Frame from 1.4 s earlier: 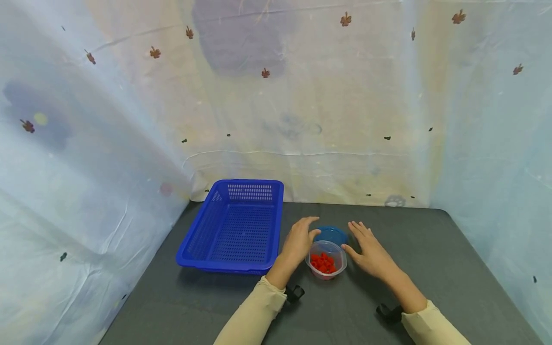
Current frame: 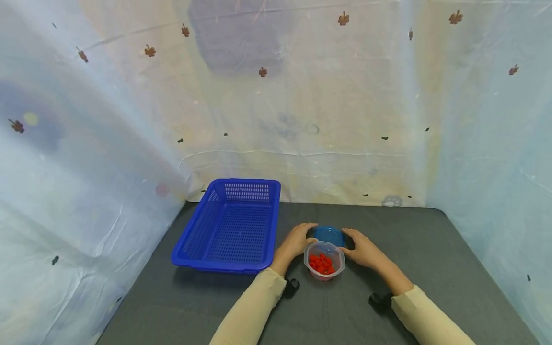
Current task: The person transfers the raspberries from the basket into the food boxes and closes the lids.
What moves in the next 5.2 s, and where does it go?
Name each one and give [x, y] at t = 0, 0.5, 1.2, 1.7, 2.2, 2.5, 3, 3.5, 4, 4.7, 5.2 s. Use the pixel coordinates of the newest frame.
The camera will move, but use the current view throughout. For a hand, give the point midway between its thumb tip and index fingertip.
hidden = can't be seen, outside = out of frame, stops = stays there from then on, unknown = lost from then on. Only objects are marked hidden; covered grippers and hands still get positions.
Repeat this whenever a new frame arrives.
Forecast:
round blue translucent lid: [328, 238] [327, 237] [328, 238] [326, 236] [325, 233] [325, 230] [325, 225] [327, 225] [327, 232] [327, 244] [325, 254]
left hand: [315, 233] [314, 235] [316, 237] [315, 233] [313, 228] [312, 225] [309, 221] [309, 224] [311, 229] [314, 247] [314, 261]
right hand: [337, 240] [336, 242] [336, 243] [334, 239] [333, 236] [333, 232] [335, 224] [338, 224] [341, 235] [340, 255] [341, 265]

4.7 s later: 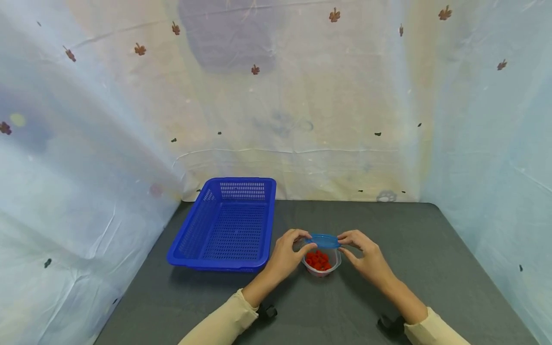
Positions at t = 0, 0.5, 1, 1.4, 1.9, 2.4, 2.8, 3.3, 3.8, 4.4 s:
round blue translucent lid: [323, 241] [322, 250] [320, 253] stops
left hand: [311, 243] [310, 257] [308, 262] [308, 256] stops
right hand: [336, 250] [337, 261] [331, 263] [328, 255] stops

